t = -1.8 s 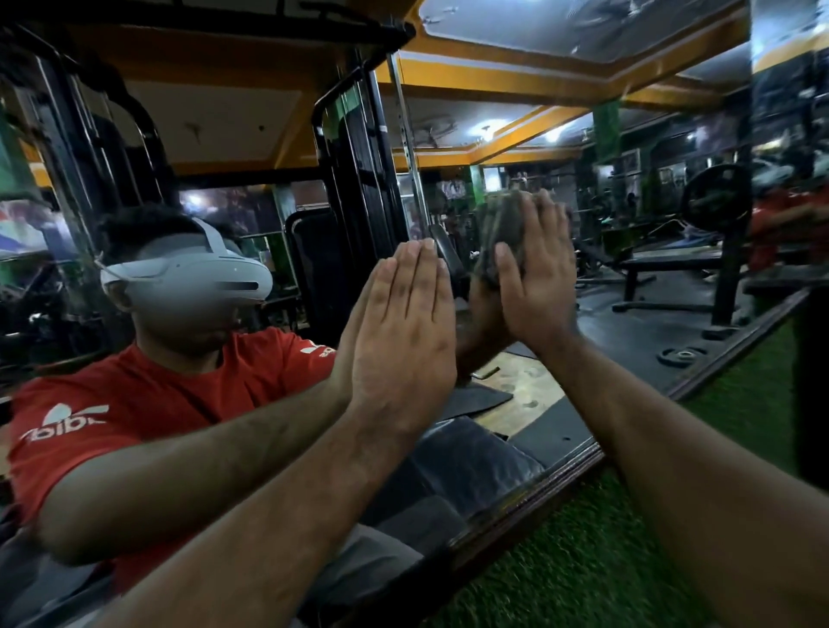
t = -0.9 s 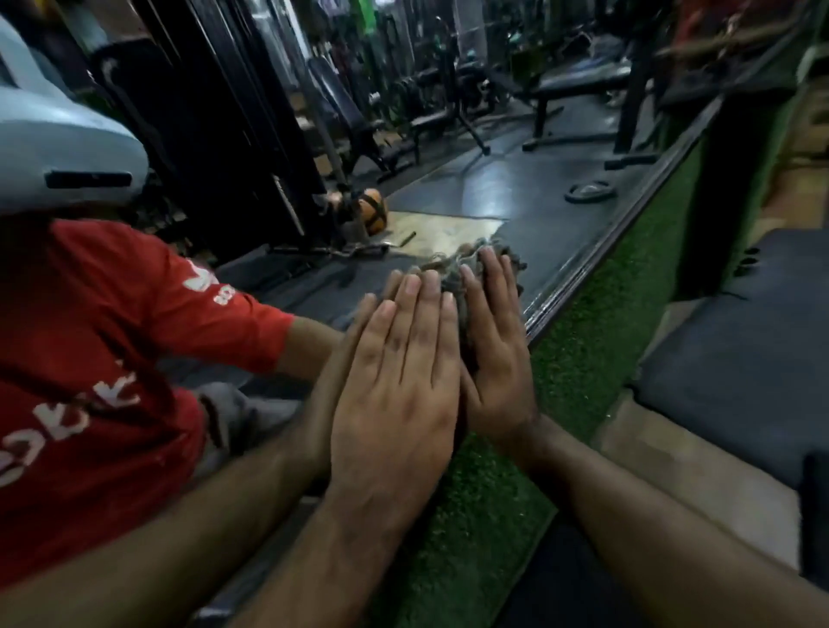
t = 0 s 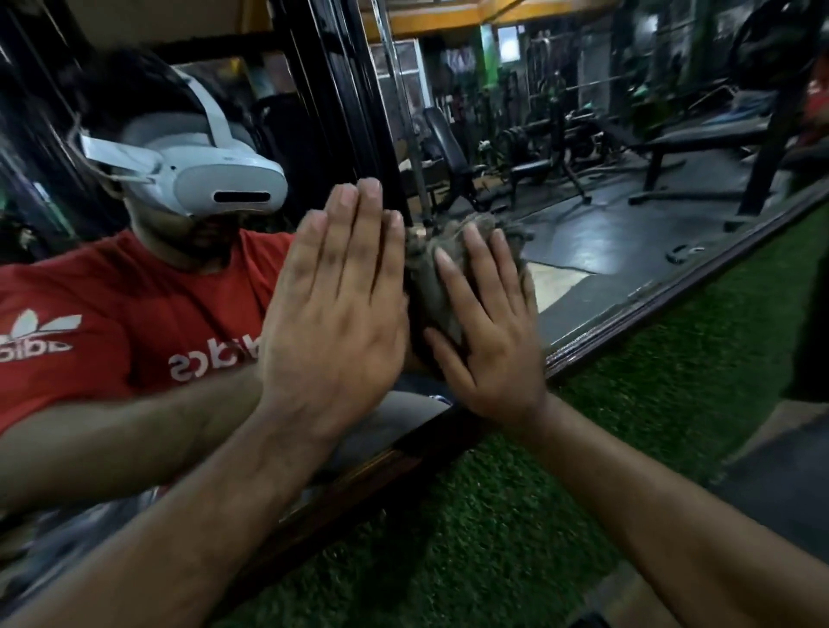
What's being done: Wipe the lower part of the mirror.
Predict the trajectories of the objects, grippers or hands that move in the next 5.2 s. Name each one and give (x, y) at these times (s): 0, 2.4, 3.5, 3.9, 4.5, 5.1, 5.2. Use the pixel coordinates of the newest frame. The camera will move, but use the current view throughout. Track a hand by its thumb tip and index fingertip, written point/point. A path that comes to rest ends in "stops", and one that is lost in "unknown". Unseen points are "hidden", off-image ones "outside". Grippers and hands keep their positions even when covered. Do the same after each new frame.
gray cleaning cloth: (464, 269) (558, 277) (490, 32) (587, 57) (569, 221) (613, 259) (615, 256)
left hand: (388, 274)/(374, 194) (467, 296)/(461, 224) (439, 173)/(429, 76) (485, 164)/(476, 74) (507, 252)/(512, 183) (577, 249)/(584, 200) (573, 255)/(584, 198)
right hand: (427, 317)/(443, 247) (532, 292)/(570, 243) (470, 101)/(453, 2) (553, 73)/outside (536, 249)/(565, 188) (595, 299)/(602, 248) (594, 296)/(606, 245)

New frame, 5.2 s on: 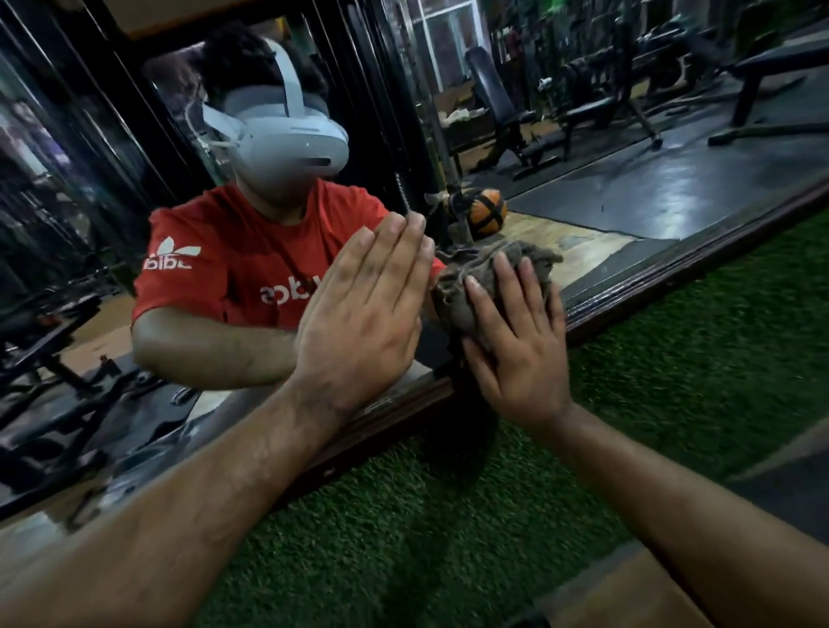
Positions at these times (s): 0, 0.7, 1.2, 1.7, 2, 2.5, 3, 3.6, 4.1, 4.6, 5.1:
gray cleaning cloth: (492, 282) (478, 240) (353, 72) outside (440, 40) (525, 197) (562, 234) (575, 190) (513, 24) outside (622, 131)
left hand: (412, 293)/(416, 226) (354, 260)/(341, 179) (272, 152)/(224, 47) (301, 88)/outside (379, 148)/(356, 36) (460, 213)/(449, 138) (501, 219)/(508, 143) (486, 185)/(492, 106) (482, 148)/(471, 88) (527, 85)/(504, 7) (536, 155)/(535, 83)
right hand: (469, 327)/(477, 271) (453, 269)/(474, 198) (339, 131)/(318, 42) outside (421, 102)/outside (486, 229)/(533, 164) (532, 265)/(567, 204) (546, 230)/(553, 154) (493, 89)/(479, 1) (586, 7)/outside (594, 185)/(614, 102)

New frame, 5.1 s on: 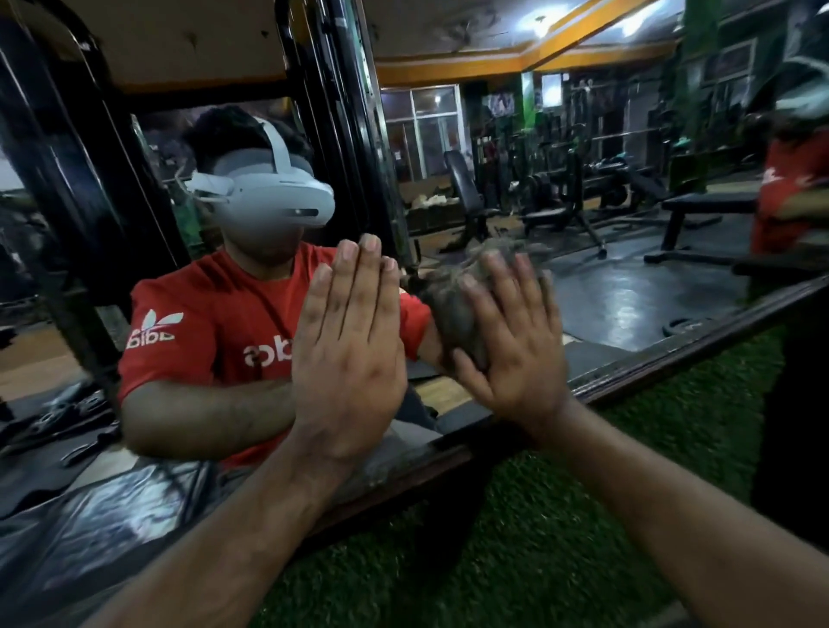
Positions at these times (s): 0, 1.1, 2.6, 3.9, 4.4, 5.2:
gray cleaning cloth: (477, 295) (513, 353) (540, 177) (604, 176) (617, 147) (631, 299)
left hand: (381, 312)/(376, 250) (444, 349)/(458, 296) (493, 249)/(486, 183) (542, 222)/(551, 151) (569, 203)/(567, 142) (607, 261)/(619, 208)
right hand: (451, 339)/(469, 268) (484, 386)/(497, 329) (516, 211)/(545, 136) (582, 211)/(588, 148) (597, 182)/(611, 123) (597, 320)/(633, 275)

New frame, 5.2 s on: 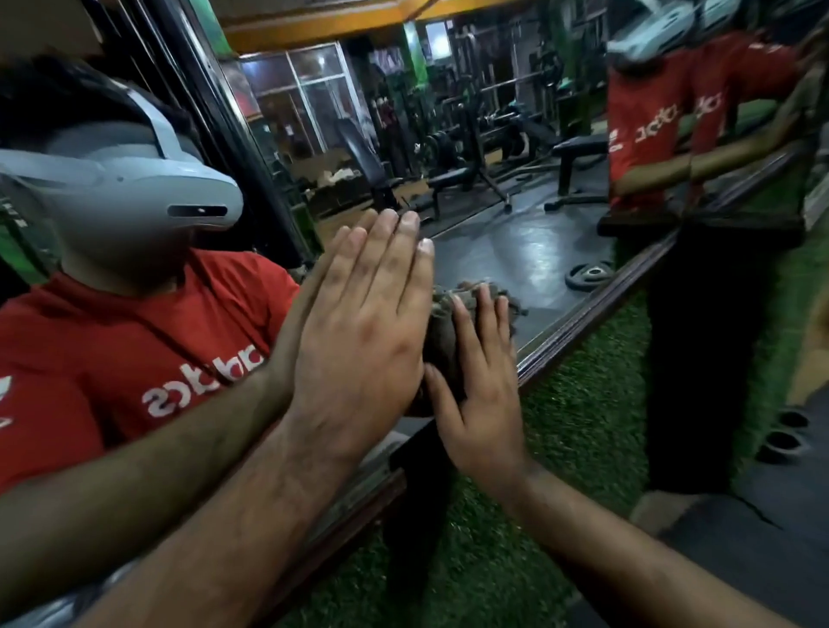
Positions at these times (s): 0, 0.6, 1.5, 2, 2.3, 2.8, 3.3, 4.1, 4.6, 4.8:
gray cleaning cloth: (464, 326) (465, 229) (486, 203) (517, 256) (538, 260) (554, 214) (565, 177) (580, 249) (593, 148) (595, 114)
left hand: (406, 301)/(408, 226) (390, 219)/(384, 136) (403, 195)/(406, 108) (486, 202)/(476, 163) (509, 223)/(506, 176) (501, 222)/(515, 164) (518, 161)/(522, 107) (567, 189)/(565, 148) (571, 147)/(573, 103) (520, 127)/(526, 52)
right hand: (430, 360)/(462, 295) (432, 271)/(448, 202) (459, 248)/(468, 178) (473, 289)/(505, 228) (507, 285)/(544, 232) (534, 233)/(556, 193) (542, 207)/(553, 155) (529, 292)/(560, 229) (573, 165)/(587, 130) (574, 122)/(588, 91)

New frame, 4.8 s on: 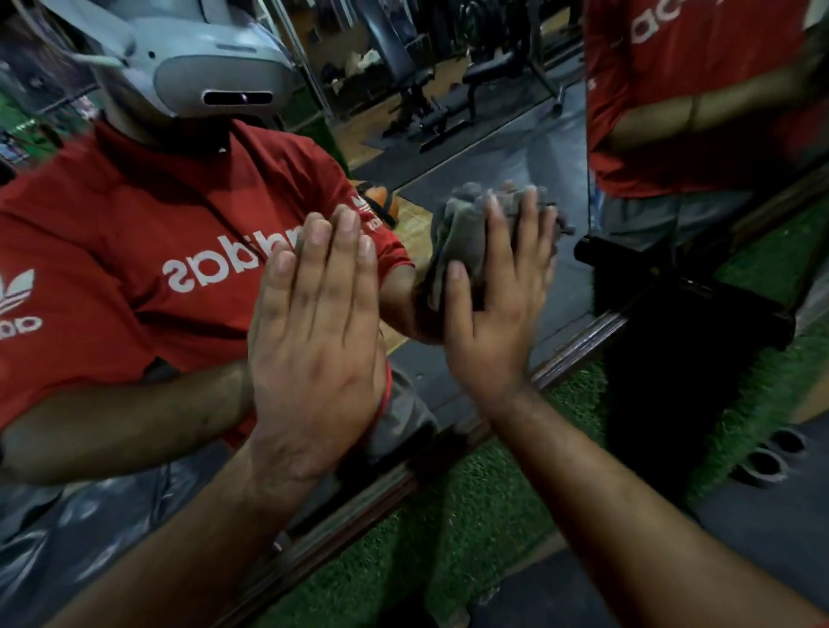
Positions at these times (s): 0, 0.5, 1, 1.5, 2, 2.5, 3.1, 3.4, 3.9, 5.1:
gray cleaning cloth: (486, 241) (466, 188) (521, 251) (540, 286) (558, 164) (591, 196) (621, 248) (640, 156) (638, 59) (625, 271)
left hand: (356, 305)/(347, 227) (346, 277)/(337, 191) (443, 260)/(452, 184) (510, 251)/(515, 178) (466, 202)/(463, 115) (523, 188)/(538, 100) (576, 213)/(585, 134) (575, 151)/(589, 58) (597, 102)/outside (609, 285)/(617, 232)
right hand: (453, 258)/(485, 200) (439, 229)/(450, 151) (494, 279)/(518, 212) (508, 311)/(554, 259) (533, 185)/(568, 123) (583, 203)/(626, 158) (611, 254)/(648, 234) (623, 162)/(665, 130) (633, 77)/(668, 8) (616, 282)/(637, 242)

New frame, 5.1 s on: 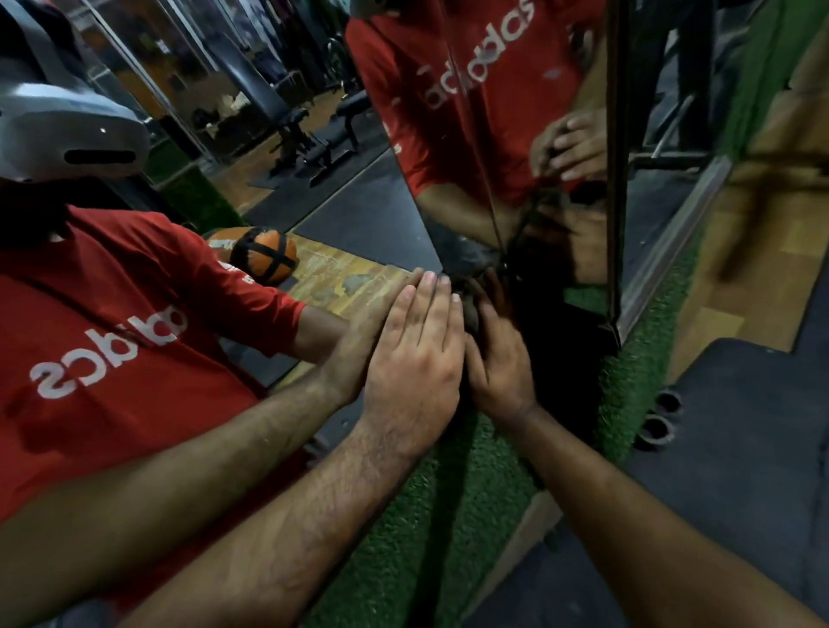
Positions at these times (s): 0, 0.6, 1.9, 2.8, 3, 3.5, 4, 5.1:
gray cleaning cloth: (471, 311) (483, 353) (469, 381) (435, 432) (419, 447) (388, 491) (349, 542) outside
left hand: (449, 337)/(443, 284) (462, 409)/(462, 366) (430, 460)/(433, 404) (383, 519)/(380, 465) (377, 534)/(373, 478) outside/(293, 574) outside outside
right hand: (464, 325)/(476, 280) (490, 373)/(486, 328) (458, 414)/(454, 367) (431, 464)/(423, 412) (407, 487)/(404, 425) (374, 524)/(374, 460) (344, 568)/(347, 505) outside

